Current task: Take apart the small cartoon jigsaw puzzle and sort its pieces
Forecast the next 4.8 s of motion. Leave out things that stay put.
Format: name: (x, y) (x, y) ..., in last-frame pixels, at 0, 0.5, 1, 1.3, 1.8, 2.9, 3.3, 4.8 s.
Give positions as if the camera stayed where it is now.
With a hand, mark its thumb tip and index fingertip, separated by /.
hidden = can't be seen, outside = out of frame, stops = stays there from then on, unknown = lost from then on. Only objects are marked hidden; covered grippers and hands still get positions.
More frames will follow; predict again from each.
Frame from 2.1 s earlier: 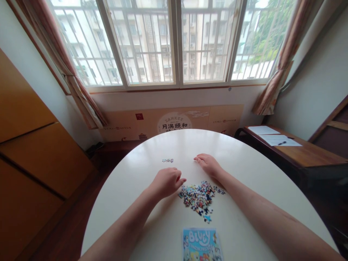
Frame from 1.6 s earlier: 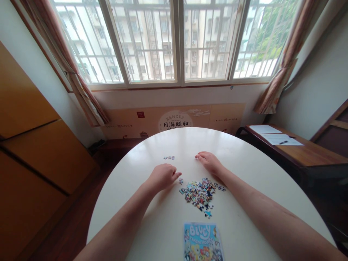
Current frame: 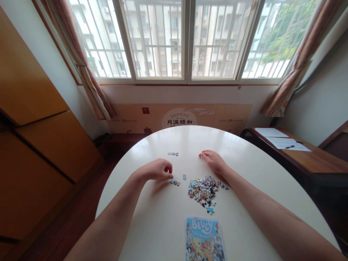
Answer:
turquoise jigsaw piece: (172, 181) (163, 164) (162, 162) (161, 155) hidden hidden hidden hidden
left hand: (170, 177)/(168, 177) (160, 160)/(160, 162) (161, 161)/(161, 162) (159, 155)/(161, 155) (164, 156)/(165, 154) (168, 154)/(171, 149) (167, 155)/(171, 155) (164, 154)/(169, 152)

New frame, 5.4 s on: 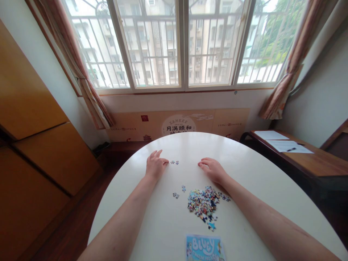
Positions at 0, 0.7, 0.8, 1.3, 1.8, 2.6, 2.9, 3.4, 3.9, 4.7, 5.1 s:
dark multicoloured jigsaw piece: (176, 195) (176, 195) (176, 195) (176, 195) (176, 195) (177, 196) (177, 194) (164, 170) hidden hidden (163, 165)
left hand: (166, 163)/(168, 163) (166, 162)/(168, 161) (166, 162)/(168, 161) (157, 163)/(159, 162) (158, 161)/(159, 160) (171, 198)/(174, 195) (175, 197)/(176, 194) (164, 171)/(162, 172) (162, 163)/(164, 162) (162, 163)/(165, 162) (161, 167)/(163, 167)

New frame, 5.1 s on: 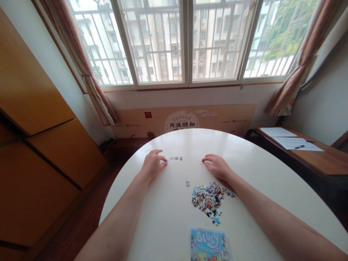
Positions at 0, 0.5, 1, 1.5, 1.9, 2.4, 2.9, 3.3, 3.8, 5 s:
left hand: (165, 162)/(166, 162) (165, 159)/(167, 159) (160, 156)/(162, 155) (160, 158)/(162, 157) (161, 158)/(163, 157) (160, 158)/(161, 157) (161, 158)/(162, 157) (161, 158)/(162, 157) (160, 157)/(161, 156) (166, 158)/(167, 156)

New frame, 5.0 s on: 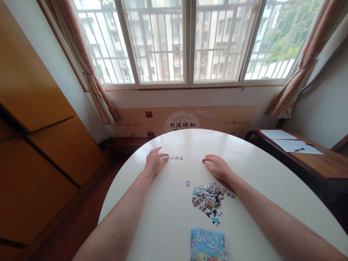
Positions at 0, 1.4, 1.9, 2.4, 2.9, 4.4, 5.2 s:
pale blue jigsaw piece: (188, 183) (188, 183) (188, 183) (188, 183) (188, 183) hidden (194, 170)
white and brown jigsaw piece: hidden hidden hidden hidden (227, 191) (224, 181) (225, 177)
left hand: (166, 158)/(168, 156) (174, 156)/(171, 161) (190, 166)/(184, 174) (192, 166)/(187, 174) (184, 177)/(185, 179) (204, 181)/(206, 175) (193, 176)/(192, 179)
right hand: (207, 163)/(202, 162) (207, 162)/(203, 160) (210, 159)/(207, 157) (220, 161)/(215, 161) (235, 193)/(227, 193) (230, 182)/(221, 181) (226, 178)/(227, 180)

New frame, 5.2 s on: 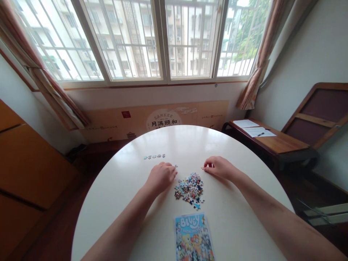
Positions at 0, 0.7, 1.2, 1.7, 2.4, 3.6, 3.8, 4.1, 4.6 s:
pale blue jigsaw piece: (176, 167) (163, 164) (162, 161) stops
left hand: (175, 172)/(175, 175) (161, 166)/(163, 167) (160, 162)/(162, 162) (161, 162)/(162, 163) (161, 162)/(163, 161) (162, 161)/(163, 161) (162, 161)/(163, 161) (159, 160)/(160, 160) (170, 169)/(172, 170)

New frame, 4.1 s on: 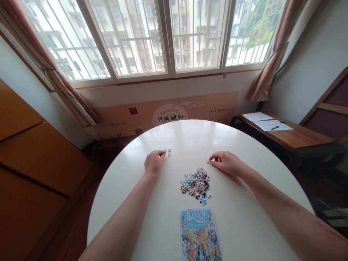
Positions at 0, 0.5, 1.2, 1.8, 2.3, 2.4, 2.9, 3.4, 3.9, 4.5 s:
light teal jigsaw piece: hidden hidden (188, 177) (188, 177) (187, 177) (187, 177) (186, 178) (167, 166) (161, 161) (163, 158)
left hand: (165, 154)/(166, 154) (176, 163)/(177, 164) (179, 171)/(184, 171) (183, 174)/(188, 175) (184, 180)/(190, 178) (184, 180)/(189, 178) (185, 179)/(186, 178) (167, 165)/(166, 167) (157, 158)/(157, 158) (162, 157)/(165, 157)
right hand: (212, 162)/(210, 162) (212, 165)/(211, 165) (209, 165)/(206, 167) (201, 174)/(195, 172) (201, 178)/(195, 177) (201, 177)/(197, 177) (201, 170)/(198, 172) (203, 167)/(200, 169) stops

